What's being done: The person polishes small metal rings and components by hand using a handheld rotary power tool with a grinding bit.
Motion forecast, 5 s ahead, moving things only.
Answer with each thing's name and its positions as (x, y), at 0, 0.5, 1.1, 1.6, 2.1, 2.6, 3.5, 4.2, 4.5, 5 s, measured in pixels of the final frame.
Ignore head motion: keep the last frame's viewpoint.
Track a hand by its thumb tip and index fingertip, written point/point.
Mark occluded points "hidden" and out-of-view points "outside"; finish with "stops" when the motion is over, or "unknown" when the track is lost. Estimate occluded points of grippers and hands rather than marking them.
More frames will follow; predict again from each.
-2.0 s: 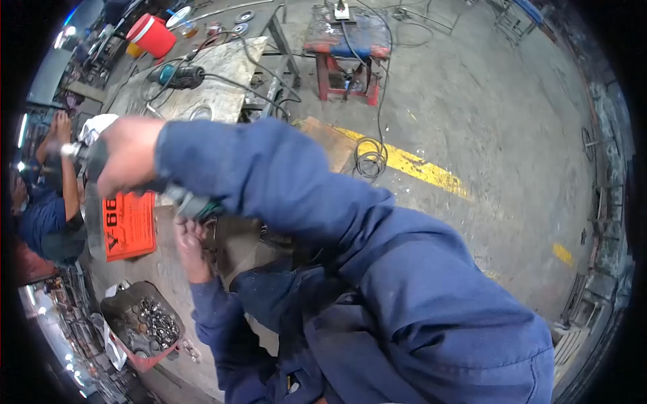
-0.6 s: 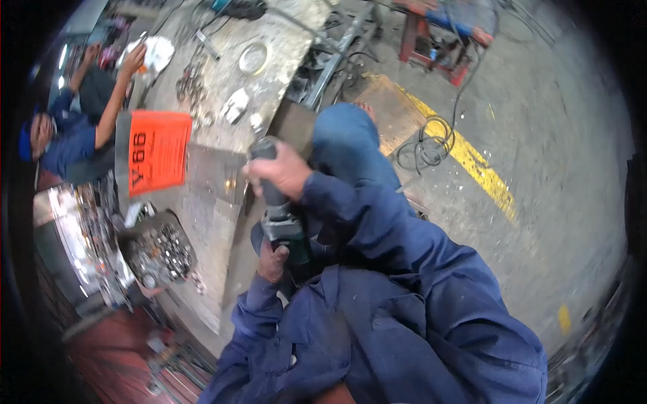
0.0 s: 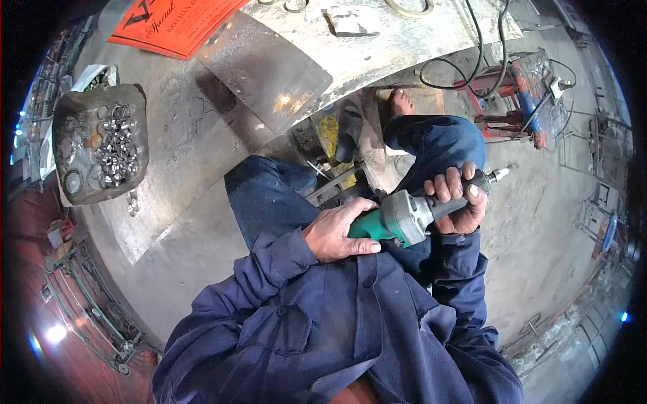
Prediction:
green and silver die grinder: (406, 217) (404, 227) (306, 246) (289, 264) (302, 294) (325, 280) (325, 315) (338, 338) (287, 268) (285, 177)
worn sandpaper strip with white tape: (502, 173) (504, 190) (382, 66) (286, 84) (358, 134) (422, 115) (486, 237) hidden hidden hidden
left hand: (378, 250)/(373, 209) (384, 243)/(381, 208) (361, 106)/(387, 93) (303, 133)/(326, 129) (336, 180)/(379, 143) (417, 172)/(391, 117) (437, 284)/(441, 214) (468, 343)/(462, 298) (296, 142)/(332, 108) (212, 78)/(247, 61)
right hand: (473, 190)/(469, 178) (476, 207)/(472, 190) (311, 188)/(299, 154) (313, 231)/(318, 196) (429, 157)/(388, 101) (466, 125)/(403, 94) (429, 271)/(468, 231) unknown

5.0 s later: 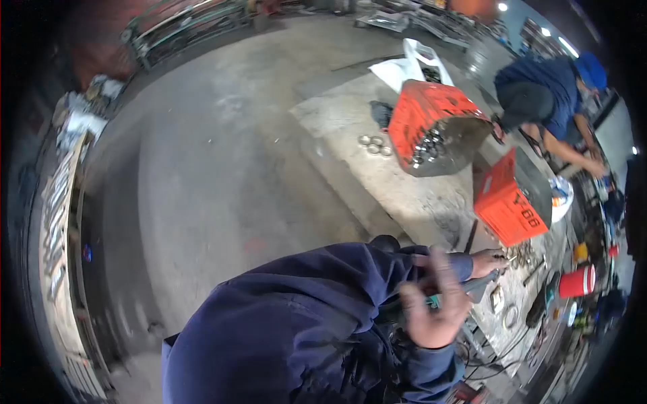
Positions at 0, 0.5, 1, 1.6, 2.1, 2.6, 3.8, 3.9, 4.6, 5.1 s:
green and silver die grinder: (445, 293) (441, 292) (421, 261) (404, 244) (417, 256) (414, 263) (454, 323) (458, 328) (464, 335) (461, 341)
fresh reddish-brown sandpaper strip: hidden hidden hidden hidden hidden hidden (507, 318) (508, 315) (536, 335) (535, 328)
left hand: (506, 264)/(502, 269) (495, 277)/(495, 281) (462, 220)/(456, 224) (437, 198)/(434, 210) (441, 207)/(439, 219) (445, 210)/(440, 221) (504, 310)/(508, 299) (507, 320)/(511, 309) (520, 312)/(516, 318) (516, 328)/(513, 328)
right hand: (438, 288)/(458, 264) (468, 378)/(473, 373) (434, 342)/(432, 346) (432, 333)/(429, 338) (456, 236)/(453, 239) (440, 265)/(438, 268) (512, 327)/(522, 314) (510, 322)/(521, 319) (536, 341)/(529, 337) (541, 328)/(533, 325)

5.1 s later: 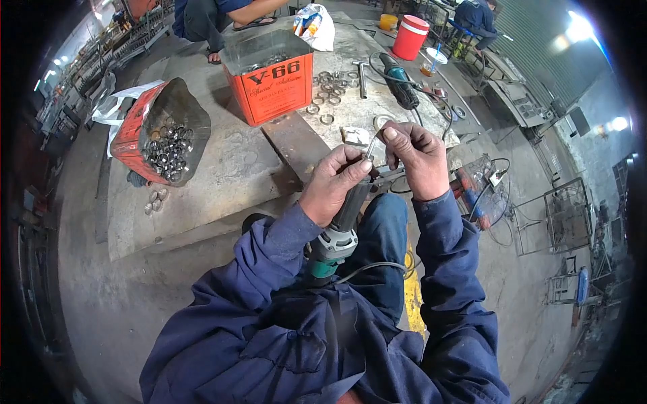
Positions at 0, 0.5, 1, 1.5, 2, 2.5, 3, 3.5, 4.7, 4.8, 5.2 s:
green and silver die grinder: (336, 242) (336, 243) (336, 243) (339, 243) (338, 245) (342, 244) (346, 250) (344, 252) stops
fresh reddish-brown sandpaper strip: (385, 134) (384, 134) (383, 133) (386, 134) (387, 134) (379, 150) (378, 148) (381, 151) stops
left hand: (367, 163)/(368, 163) (367, 163)/(368, 163) (368, 163)/(369, 165) (372, 166)/(371, 166) (373, 166)/(371, 167) (373, 169)/(370, 170) (384, 174)/(377, 171) (370, 168)/(369, 177) (379, 169)/(382, 182) (382, 171)/(386, 182) (376, 179)/(378, 179)
right hand: (389, 129)/(382, 135) (388, 128)/(383, 133) (387, 129)/(385, 136) (387, 136)/(389, 139) (385, 135)/(390, 139) (384, 149)/(385, 152) (381, 158)/(377, 153) (378, 164)/(378, 155) (387, 165)/(382, 161) (388, 165)/(382, 161) (383, 164)/(378, 159)

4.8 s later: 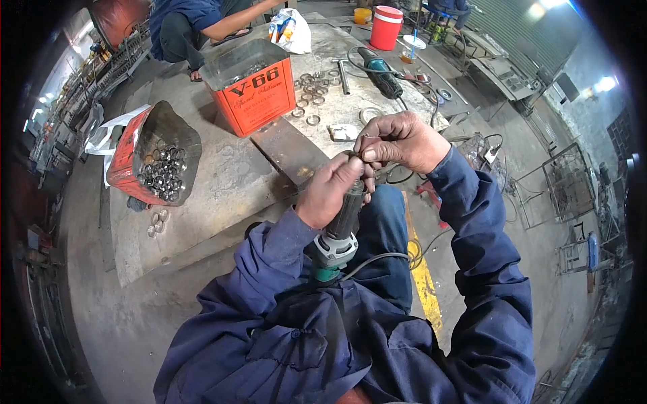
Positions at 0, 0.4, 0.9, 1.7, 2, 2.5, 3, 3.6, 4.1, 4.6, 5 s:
green and silver die grinder: (336, 247) (334, 247) (332, 249) (330, 246) (330, 244) (328, 242) (324, 237) (321, 217) (319, 213) (322, 232) (321, 234)
roll of masking tape: (371, 115) (371, 115) (371, 115) (371, 115) (371, 115) (371, 115) (371, 115) (371, 115) (357, 129) (353, 153) (374, 150)
fresh reddish-brown sandpaper strip: (368, 144) (365, 145) (361, 145) (357, 141) (357, 138) (348, 143) (338, 133) (314, 127) (310, 125) (327, 129) (328, 129)
left hand: (364, 163)/(371, 173) (360, 172)/(364, 171) (357, 169)/(357, 174) (359, 163)/(356, 162) (350, 158)/(351, 158) (348, 155)/(354, 158) (337, 149)/(343, 157) (313, 140)/(320, 148) (309, 136)/(316, 143) (322, 145)/(332, 151) (324, 143)/(335, 150)
right hand: (369, 155)/(364, 153) (364, 156)/(359, 152) (362, 158)/(360, 155) (358, 152)/(354, 147) (356, 150)/(353, 146) (347, 144)/(349, 145) (326, 139)/(344, 139) (388, 115)/(391, 110) (376, 136)/(370, 136) (380, 135)/(370, 131) (390, 134)/(392, 132)

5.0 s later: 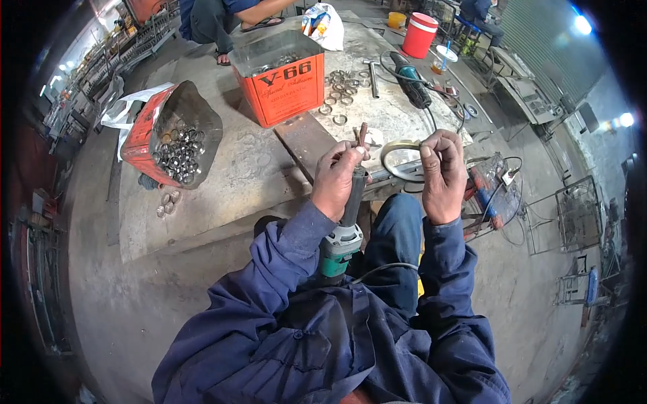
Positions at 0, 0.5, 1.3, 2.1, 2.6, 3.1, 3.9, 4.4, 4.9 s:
green and silver die grinder: (343, 239) (345, 239) (346, 240) (352, 243) (350, 245) (352, 247) (359, 246) (367, 258) (373, 267)
roll of masking tape: (407, 162) (392, 165) (391, 170) (393, 171) (397, 169) (401, 174) (410, 176) (417, 195) (422, 179)
fresh reddish-brown sandpaper strip: (363, 133) (366, 136) (368, 135) (381, 140) (383, 141) (388, 143) (391, 146) (411, 161) (398, 152)
left hand: (358, 147)/(367, 156) (361, 151)/(369, 160) (363, 151)/(371, 159) (376, 160)/(381, 161) (378, 161)/(384, 164) (382, 162)/(387, 165) (384, 163)/(395, 166) (402, 178)/(408, 187) (419, 192)/(419, 201)
right hand: (426, 148)/(428, 147) (413, 157)/(410, 149) (418, 153)/(412, 149) (392, 158)/(390, 148) (385, 161)/(396, 152) (388, 155)/(397, 149) (390, 162)/(399, 152) (402, 165)/(397, 161) (398, 172)/(390, 153)

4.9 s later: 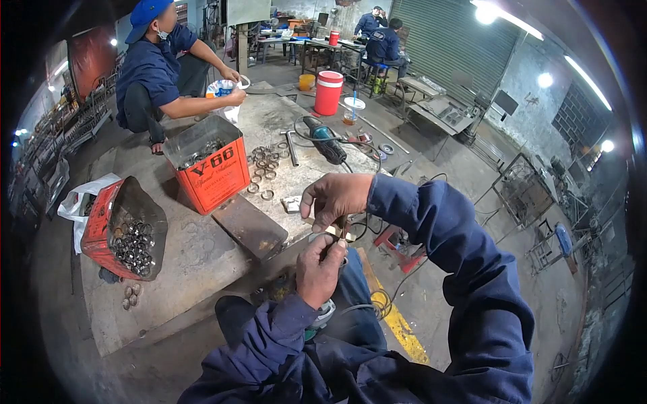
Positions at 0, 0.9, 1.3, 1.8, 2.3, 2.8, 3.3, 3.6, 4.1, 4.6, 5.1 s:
green and silver die grinder: (320, 315) (299, 300) (296, 301) (293, 308) (284, 313) (287, 321) (283, 324) (262, 340) (256, 347) (260, 339) (267, 333)
roll of masking tape: (336, 233) (321, 244) (327, 233) (330, 237) hidden hidden hidden hidden hidden hidden hidden
fresh reddish-brown sandpaper strip: (314, 216) (298, 209) (301, 209) (300, 220) hidden hidden hidden hidden hidden hidden (235, 255)
left hand: (339, 243)/(343, 250) (295, 233)/(297, 225) (305, 231)/(302, 228) (287, 236)/(309, 246) (297, 231)/(264, 231) (284, 252)/(256, 246) (279, 264)/(250, 258) (271, 272)/(255, 258) (265, 282)/(248, 262) (257, 282)/(249, 267) (246, 269)/(231, 259)
right hand: (315, 233)/(306, 220) (318, 256)/(324, 231) (330, 232)/(318, 216) (311, 236)/(300, 236) (288, 251)/(281, 241) (281, 263)/(277, 259) (273, 275)/(270, 266) (276, 278)/(283, 273) (269, 286)/(270, 277) (267, 275)/(277, 266) (256, 272)/(254, 265)

